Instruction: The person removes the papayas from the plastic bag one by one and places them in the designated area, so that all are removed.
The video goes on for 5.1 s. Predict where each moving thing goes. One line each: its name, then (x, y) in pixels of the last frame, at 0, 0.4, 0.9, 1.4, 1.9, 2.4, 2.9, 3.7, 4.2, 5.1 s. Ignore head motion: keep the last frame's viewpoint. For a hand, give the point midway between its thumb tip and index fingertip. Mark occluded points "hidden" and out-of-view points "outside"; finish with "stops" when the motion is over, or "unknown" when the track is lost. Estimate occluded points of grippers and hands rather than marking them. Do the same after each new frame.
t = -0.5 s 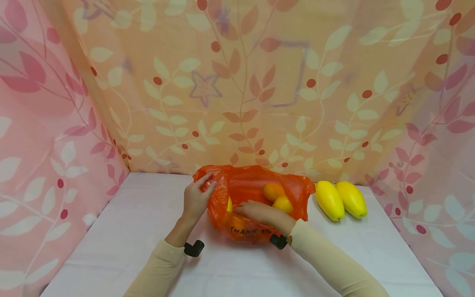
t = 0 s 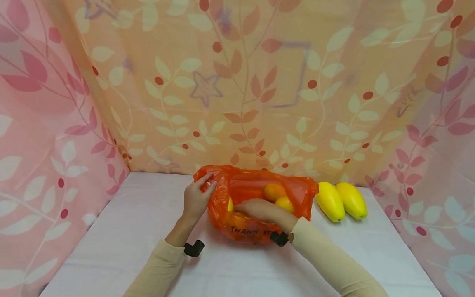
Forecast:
yellow papaya: (239, 219) (242, 209) (246, 203) (247, 201) (247, 200) (249, 194) (253, 187) (262, 173) (274, 162) (307, 148)
right hand: (235, 215) (239, 210) (244, 205) (245, 203) (245, 201) (248, 195) (252, 190) (260, 176) (272, 166) (305, 149)

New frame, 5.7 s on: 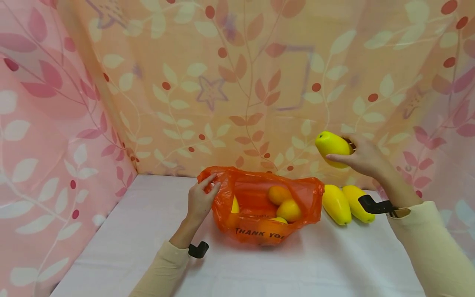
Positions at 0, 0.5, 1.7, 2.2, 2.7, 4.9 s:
yellow papaya: (334, 149) (352, 154) (376, 178) (385, 189) (388, 201) (383, 214)
right hand: (332, 149) (350, 152) (376, 178) (388, 188) (388, 198) unknown

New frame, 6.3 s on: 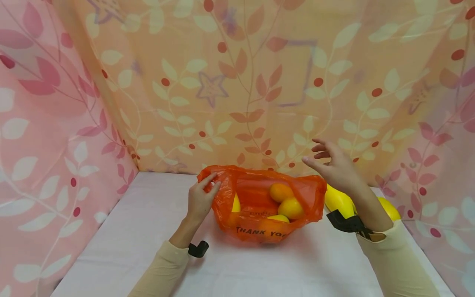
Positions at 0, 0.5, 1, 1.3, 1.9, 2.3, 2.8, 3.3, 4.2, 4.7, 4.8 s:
yellow papaya: (234, 205) (234, 205) (234, 205) (234, 205) (234, 205) (234, 205) (236, 201) (235, 200) (237, 199) (242, 195) (243, 194)
right hand: (307, 149) (274, 170) (250, 190) (243, 194) (236, 200) (233, 203) (238, 199) (234, 201) (234, 202) (242, 196) (244, 195)

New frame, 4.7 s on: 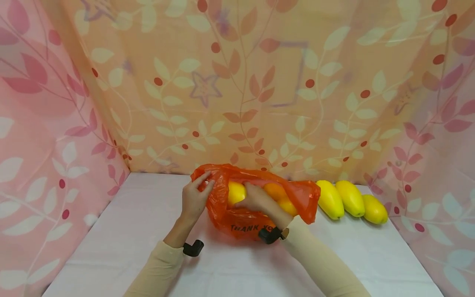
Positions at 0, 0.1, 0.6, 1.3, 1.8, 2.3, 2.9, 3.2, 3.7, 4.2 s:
yellow papaya: (236, 195) (237, 193) (239, 192) (251, 174) (268, 159) (300, 150) (328, 157) (337, 165) (342, 179) (334, 195)
right hand: (236, 195) (238, 194) (241, 193) (253, 174) (272, 159) (303, 150) (333, 158) (341, 165) (346, 181) (339, 196)

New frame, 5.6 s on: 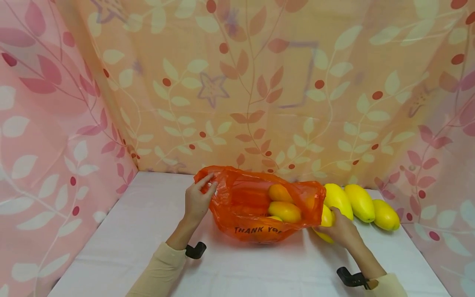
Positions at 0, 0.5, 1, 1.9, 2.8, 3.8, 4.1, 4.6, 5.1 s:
right hand: (323, 219) (322, 218) (329, 214) (338, 175) (295, 176) (265, 205) (263, 215) (264, 223) (257, 223)

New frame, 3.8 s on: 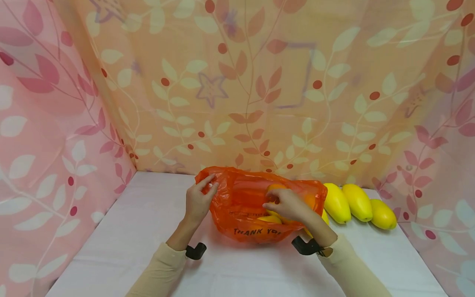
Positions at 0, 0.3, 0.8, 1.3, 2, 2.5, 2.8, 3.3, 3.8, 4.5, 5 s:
yellow papaya: (269, 225) (269, 225) (265, 225) (259, 224) (256, 219) (256, 207) (263, 199) (275, 188) (294, 178) (322, 175) (338, 179)
right hand: (263, 205) (261, 215) (263, 223) (256, 223) (253, 219) (254, 208) (259, 200) (272, 189) (292, 178) (322, 173) (339, 176)

